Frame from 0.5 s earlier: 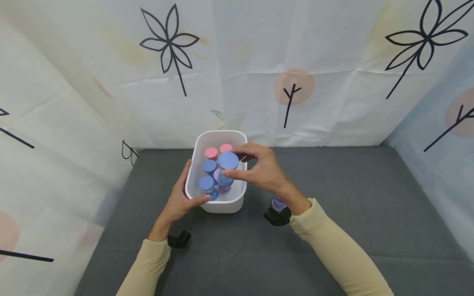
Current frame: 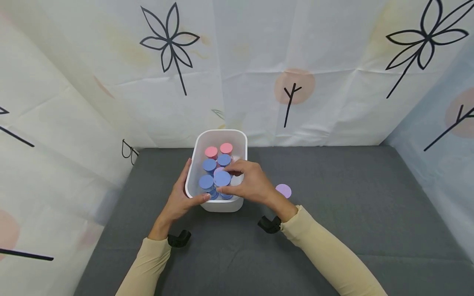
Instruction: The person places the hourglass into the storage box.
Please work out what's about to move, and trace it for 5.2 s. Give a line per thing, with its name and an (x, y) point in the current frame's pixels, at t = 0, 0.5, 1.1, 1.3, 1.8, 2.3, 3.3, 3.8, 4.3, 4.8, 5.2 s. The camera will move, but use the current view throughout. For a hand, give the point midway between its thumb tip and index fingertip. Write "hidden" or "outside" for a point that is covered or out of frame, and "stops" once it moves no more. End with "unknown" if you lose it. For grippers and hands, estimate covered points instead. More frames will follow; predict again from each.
blue hourglass: (223, 183) (220, 189) (217, 191) stops
right hand: (219, 183) (216, 190) (216, 196) (216, 196) (219, 197) (219, 197) (216, 193) (217, 186) (233, 169) (264, 171) (280, 189)

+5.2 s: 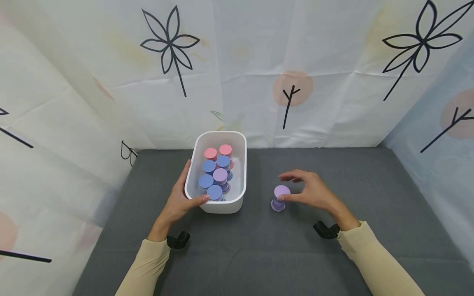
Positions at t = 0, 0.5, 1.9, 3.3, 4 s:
purple hourglass: (280, 198) (281, 199) (279, 198) (264, 172) (235, 171)
right hand: (279, 190) (281, 199) (278, 197) (263, 171) (232, 168)

